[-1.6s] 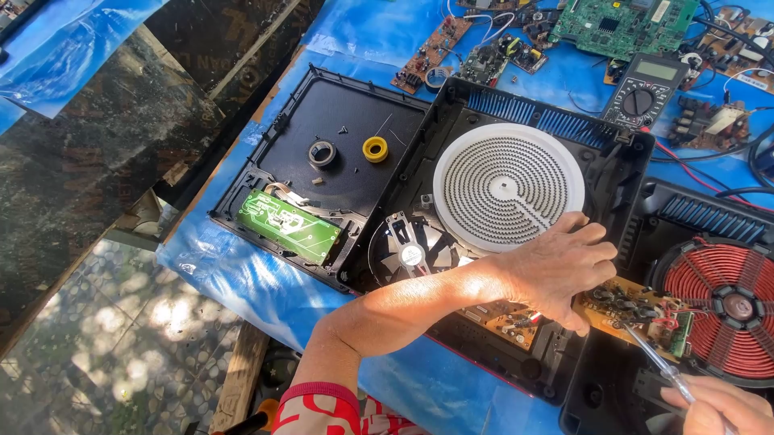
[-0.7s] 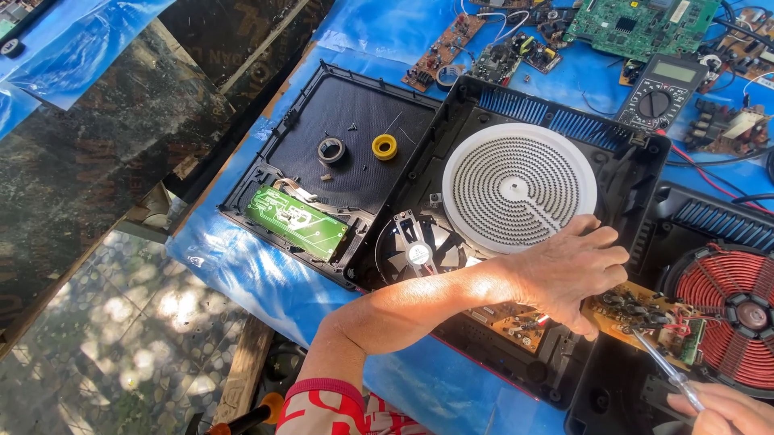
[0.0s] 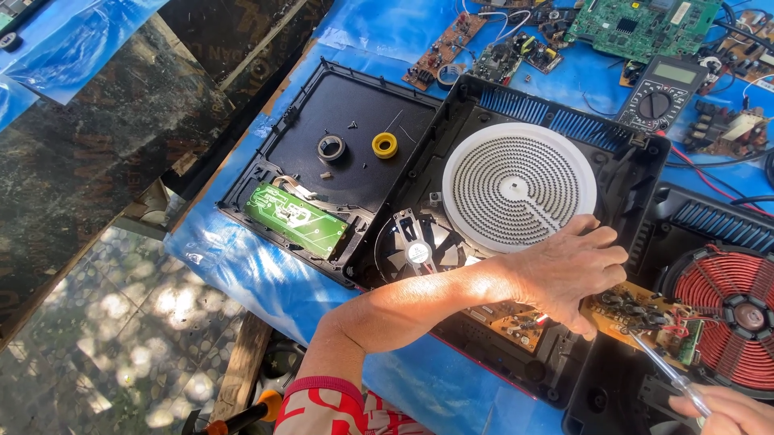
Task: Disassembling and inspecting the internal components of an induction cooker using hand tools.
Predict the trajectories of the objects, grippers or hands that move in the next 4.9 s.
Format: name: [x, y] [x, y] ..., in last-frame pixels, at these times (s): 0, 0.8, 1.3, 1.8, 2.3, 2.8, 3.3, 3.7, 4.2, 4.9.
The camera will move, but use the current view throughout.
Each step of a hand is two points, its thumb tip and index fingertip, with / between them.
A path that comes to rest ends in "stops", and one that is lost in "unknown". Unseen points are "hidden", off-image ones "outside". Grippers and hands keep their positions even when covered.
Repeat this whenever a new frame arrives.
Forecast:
clear-handled tester screwdriver: [680, 382] [685, 381] [685, 385] [682, 381] [689, 386] [684, 383] [694, 392] [691, 390] [686, 387] [681, 388]
left hand: [592, 339]/[602, 279] [591, 350]/[595, 275] [622, 350]/[601, 277] [630, 342]/[602, 283] [636, 338]/[602, 279] [633, 336]/[607, 277] [633, 343]/[622, 277] [639, 341]/[626, 278] [642, 333]/[632, 270] [645, 329]/[631, 266]
right hand: [706, 405]/[675, 401] [696, 420]/[677, 403] [701, 407]/[677, 388] [704, 401]/[678, 390] [707, 398]/[687, 385] [697, 397]/[686, 386] [712, 401]/[691, 393] [709, 407]/[681, 402] [702, 404]/[679, 393] [690, 405]/[671, 395]

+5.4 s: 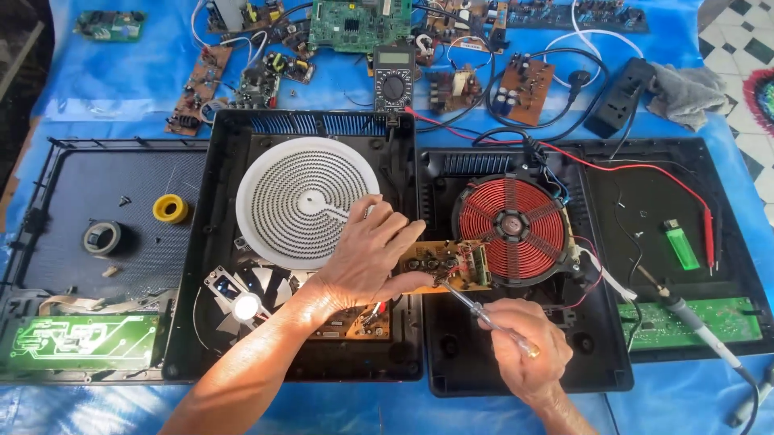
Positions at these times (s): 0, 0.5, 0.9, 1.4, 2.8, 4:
clear-handled tester screwdriver: [486, 317] [488, 322] [485, 320] [486, 324] [494, 324] [536, 273]
left hand: [435, 282]/[418, 228] [433, 283]/[418, 231] [432, 283]/[413, 235] [430, 273]/[412, 226] [368, 261]/[361, 216] outside
right hand: [496, 324]/[492, 314] [494, 325]/[491, 316] [488, 316]/[485, 309] [496, 328]/[492, 313] [503, 325]/[495, 318] [569, 319]/[542, 290]

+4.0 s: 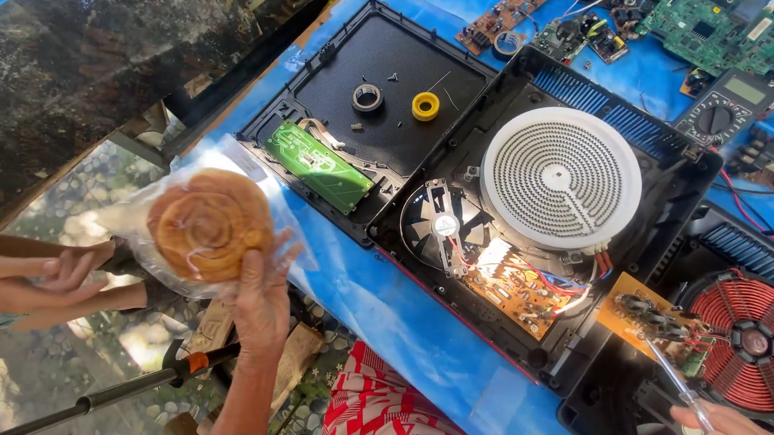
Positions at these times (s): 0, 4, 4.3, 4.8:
clear-handled tester screwdriver: [683, 390] [712, 423] outside [736, 434]
left hand: [257, 250]/[220, 219] [335, 299]/[343, 307] [614, 336]/[649, 298] [611, 347]/[659, 274]
right hand: outside/[674, 409] outside/[725, 426] outside outside

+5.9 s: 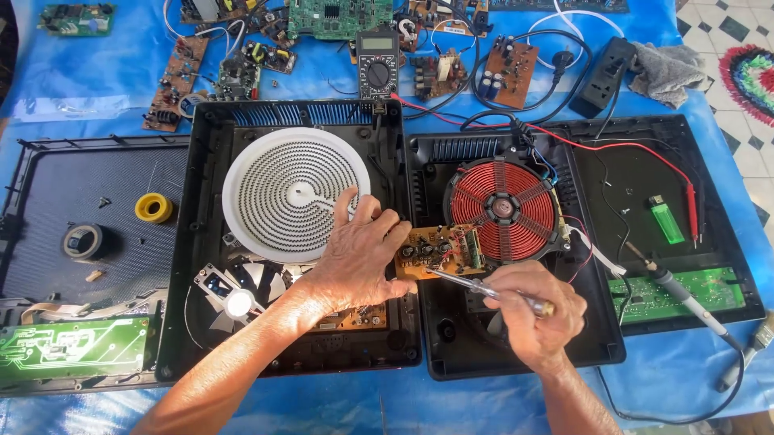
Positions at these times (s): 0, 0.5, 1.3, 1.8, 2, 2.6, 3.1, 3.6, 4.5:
clear-handled tester screwdriver: [487, 291] [504, 281] [480, 283] [491, 287] [484, 295] [465, 302] [445, 317] [450, 320] [465, 309]
left hand: [419, 290]/[400, 233] [421, 290]/[407, 224] [422, 291]/[411, 223] stops
right hand: [504, 284]/[494, 285] [519, 274]/[514, 277] [473, 296]/[474, 276] [492, 292]/[491, 277] [482, 305]/[485, 291] [457, 308]/[457, 298] [442, 338]/[443, 328] [447, 338]/[452, 330] [461, 315]/[461, 304]

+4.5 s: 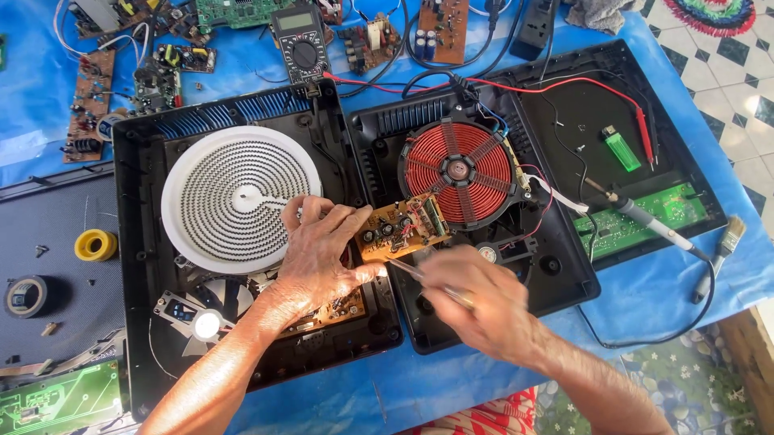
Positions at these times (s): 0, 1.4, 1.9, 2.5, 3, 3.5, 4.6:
clear-handled tester screwdriver: [429, 282] [433, 280] [447, 251] [438, 281] [434, 287] [439, 256] [470, 240]
right hand: [428, 289]/[424, 278] [431, 320]/[452, 312] [425, 250]/[437, 264] [442, 301]/[446, 301] [446, 308]/[439, 307] [433, 268]/[435, 267] [459, 243]/[475, 234]

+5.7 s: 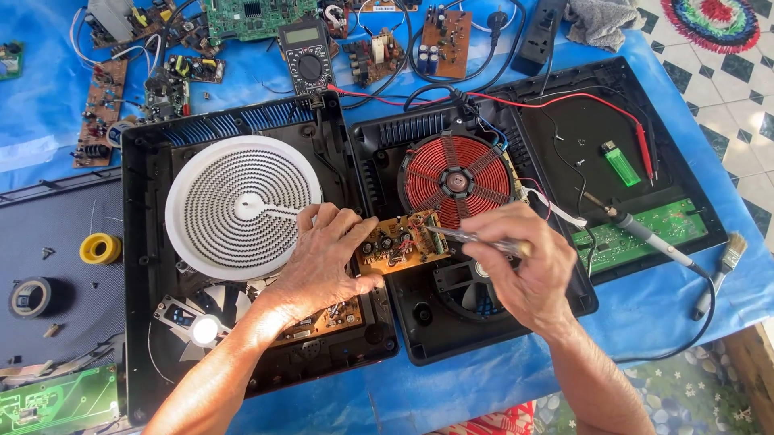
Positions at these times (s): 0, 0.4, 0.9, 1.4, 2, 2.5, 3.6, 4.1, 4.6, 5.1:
clear-handled tester screwdriver: [476, 239] [445, 232] [461, 234] [517, 220] [481, 212] [468, 214] [494, 221] [481, 215] [489, 232] [467, 239]
right hand: [467, 239]/[481, 233] [429, 234]/[437, 227] [447, 233]/[457, 229] [488, 206]/[486, 201] [415, 217]/[423, 211] [418, 217]/[423, 217] [477, 226]/[475, 213] [486, 213]/[482, 205] [491, 232]/[491, 221] [459, 238]/[460, 231]

